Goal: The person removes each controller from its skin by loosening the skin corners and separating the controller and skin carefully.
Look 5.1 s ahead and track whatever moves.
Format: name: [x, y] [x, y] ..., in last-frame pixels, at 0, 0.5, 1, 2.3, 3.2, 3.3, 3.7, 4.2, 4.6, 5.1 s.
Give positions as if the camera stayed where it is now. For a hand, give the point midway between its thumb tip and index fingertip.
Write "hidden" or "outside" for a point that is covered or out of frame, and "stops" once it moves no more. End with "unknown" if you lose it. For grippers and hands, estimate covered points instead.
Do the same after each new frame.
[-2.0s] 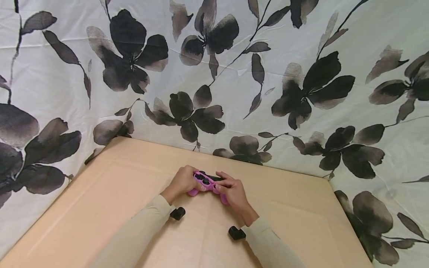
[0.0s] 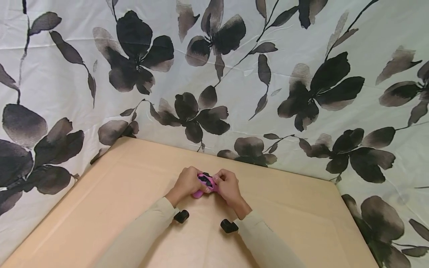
pink silicone controller skin: [208, 185] [206, 185] [214, 187] [216, 188] [214, 186] [215, 183] [215, 183] [215, 188] [215, 189] [215, 193]
black game controller: [208, 180] [208, 179] [216, 181] [217, 180] [217, 180] [217, 178] [218, 178] [218, 181] stops
left hand: [212, 184] [210, 185] [210, 185] [206, 191] [204, 188] [205, 186] [205, 184] [205, 186] [203, 188] [203, 190]
right hand: [219, 178] [215, 187] [229, 186] [233, 198] [233, 197] [234, 195] [235, 193] [235, 196] stops

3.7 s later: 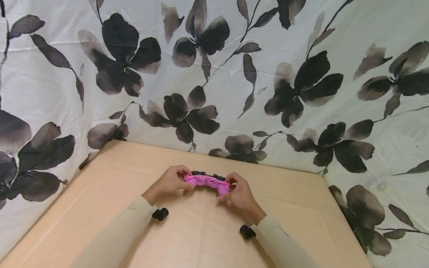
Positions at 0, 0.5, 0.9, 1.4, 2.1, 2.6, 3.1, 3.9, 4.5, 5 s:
pink silicone controller skin: [207, 182] [207, 186] [207, 187] [207, 191] [205, 194] [206, 194] [210, 194] [211, 195] [208, 197] [207, 192]
left hand: [197, 183] [197, 185] [196, 186] [195, 189] [191, 192] [192, 191] [201, 196] [209, 186] [210, 187] [209, 179]

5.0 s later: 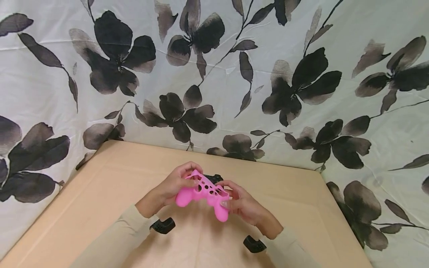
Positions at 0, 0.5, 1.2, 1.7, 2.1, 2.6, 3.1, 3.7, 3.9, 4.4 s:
pink silicone controller skin: [205, 192] [209, 192] [211, 189] [216, 185] [221, 182] [228, 178] [235, 178] [239, 180] [241, 180] [247, 182]
left hand: [207, 179] [198, 184] [201, 181] [206, 175] [211, 172] [218, 170] [225, 171] [229, 174] [231, 174] [238, 176]
right hand: [222, 195] [229, 190] [233, 186] [238, 183] [244, 180] [251, 177] [257, 176] [260, 177] [262, 178] [267, 179]

